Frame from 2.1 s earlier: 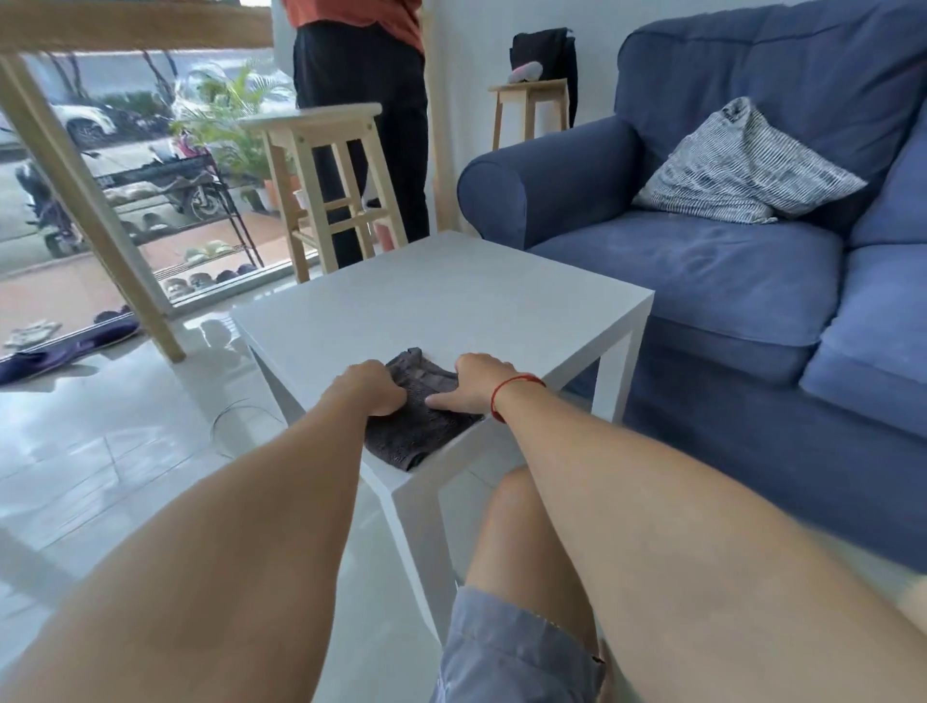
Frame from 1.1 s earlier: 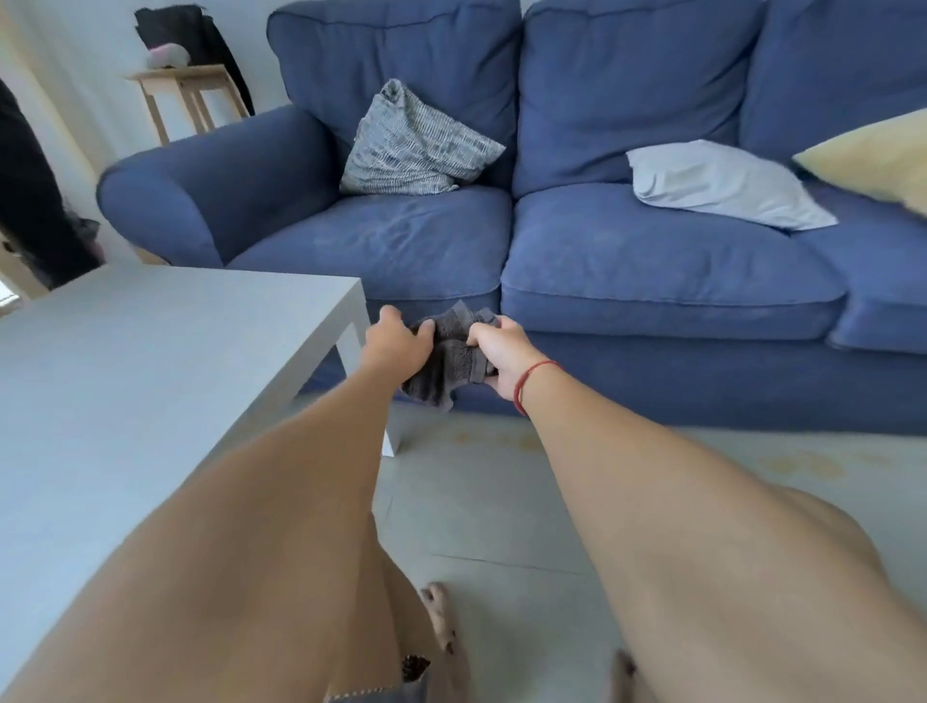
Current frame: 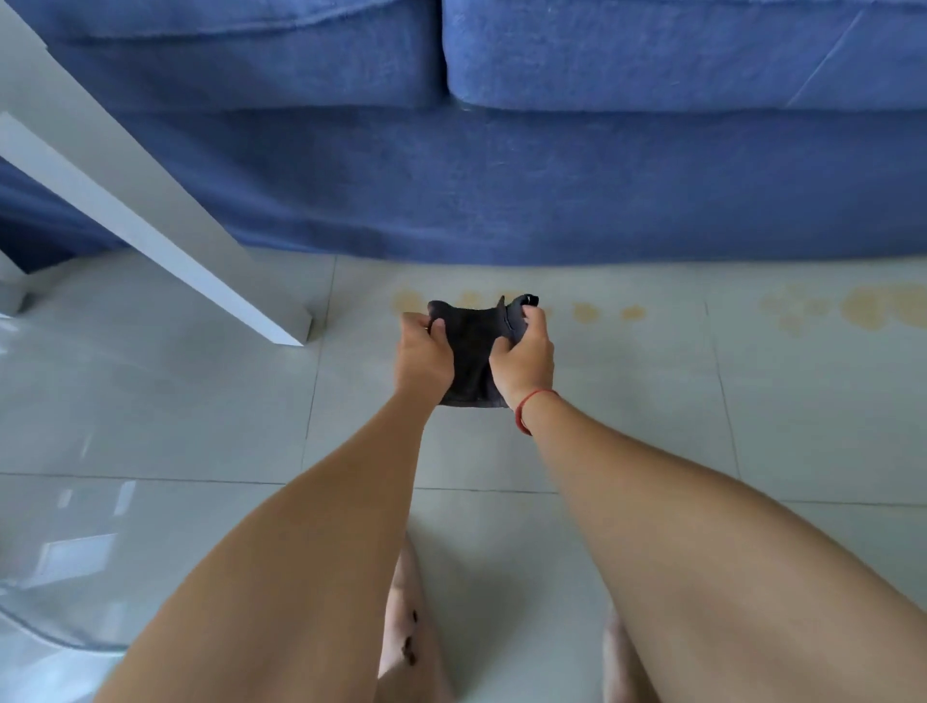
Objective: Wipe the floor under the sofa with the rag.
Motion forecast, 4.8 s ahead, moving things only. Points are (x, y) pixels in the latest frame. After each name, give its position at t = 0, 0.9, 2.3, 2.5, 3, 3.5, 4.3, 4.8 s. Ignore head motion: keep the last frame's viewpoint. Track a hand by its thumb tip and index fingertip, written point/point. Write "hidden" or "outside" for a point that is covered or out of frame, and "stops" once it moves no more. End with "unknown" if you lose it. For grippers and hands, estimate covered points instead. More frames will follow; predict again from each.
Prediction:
dark grey rag: (474, 352) (490, 364) (473, 322) (456, 332) (495, 334) (431, 321) (445, 325) (515, 328)
left hand: (434, 318)/(427, 327) (398, 337)/(366, 317) (374, 341)/(358, 313) (375, 341)/(359, 312) (376, 341)/(360, 313) (375, 340)/(349, 314) (376, 340)/(351, 312) (404, 347)/(351, 310)
right hand: (507, 342)/(516, 312) (460, 357)/(465, 334) (438, 311)/(443, 290) (421, 335)/(421, 314) (461, 322)/(466, 301) (399, 337)/(393, 316) (406, 327)/(409, 301) (485, 332)/(484, 310)

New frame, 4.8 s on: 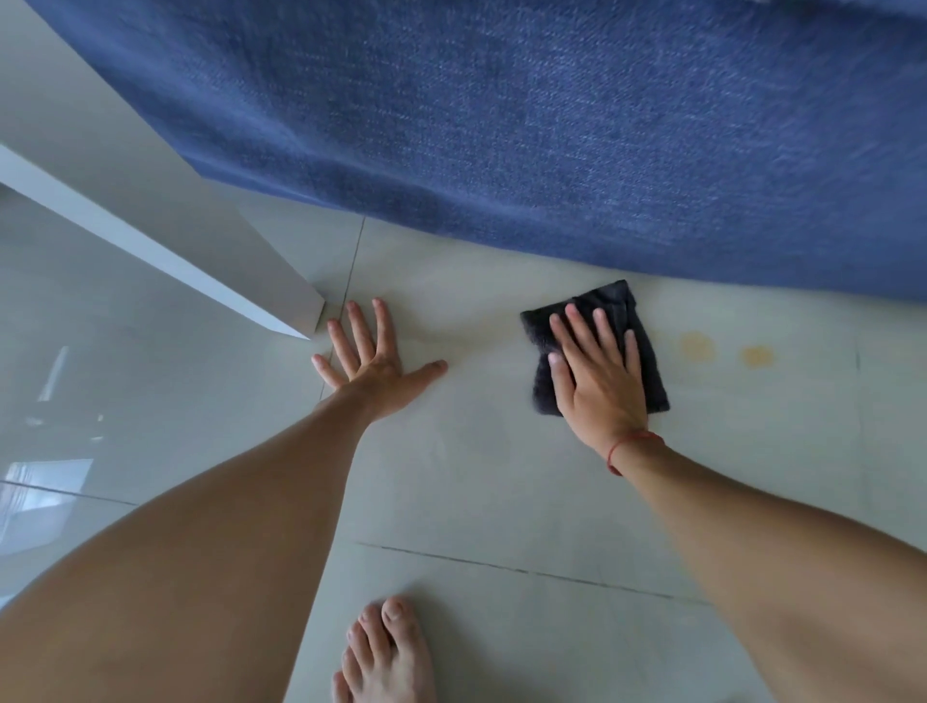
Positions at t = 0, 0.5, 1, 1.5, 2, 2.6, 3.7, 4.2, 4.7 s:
dark grey rag: (594, 352) (508, 326) (612, 386) (628, 338) (638, 390) (669, 357) (699, 394) (711, 347) (713, 397)
left hand: (445, 361)/(377, 298) (451, 363)/(379, 299) (431, 350)/(377, 301) (539, 328)/(518, 282) (553, 325)/(518, 278) (576, 334)/(540, 283) (579, 330)/(542, 283) (577, 331)/(542, 281) (513, 347)/(481, 298)
right hand: (558, 356)/(557, 322) (457, 326)/(460, 290) (579, 394)/(573, 355) (586, 329)/(591, 295) (605, 395)/(596, 358) (633, 339)/(643, 304) (665, 402)/(657, 366) (672, 318)/(686, 286) (680, 392)/(676, 355)

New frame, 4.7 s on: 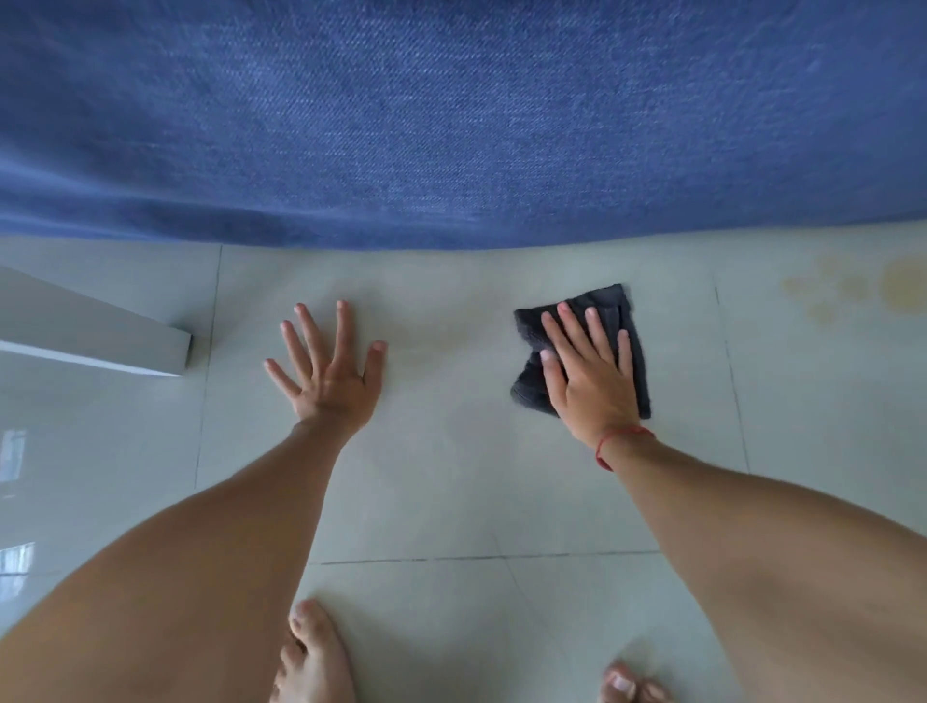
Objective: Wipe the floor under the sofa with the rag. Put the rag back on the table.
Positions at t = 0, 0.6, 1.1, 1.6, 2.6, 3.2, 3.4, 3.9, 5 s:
dark grey rag: (582, 354) (411, 330) (525, 352) (358, 349) (315, 392) (500, 357) (454, 335) (443, 337) (402, 364)
left hand: (381, 344)/(344, 301) (302, 361)/(282, 321) (287, 394)/(248, 356) (282, 393)/(255, 352) (231, 422)/(209, 378) (346, 361)/(323, 321) (347, 363)/(326, 322) (429, 321)/(383, 314) (356, 329)/(349, 325)
right hand: (548, 355)/(546, 320) (361, 336)/(365, 307) (486, 345)/(489, 312) (306, 373)/(304, 336) (277, 434)/(267, 404) (459, 346)/(466, 310) (404, 327)/(413, 289) (455, 315)/(509, 319) (408, 329)/(454, 309)

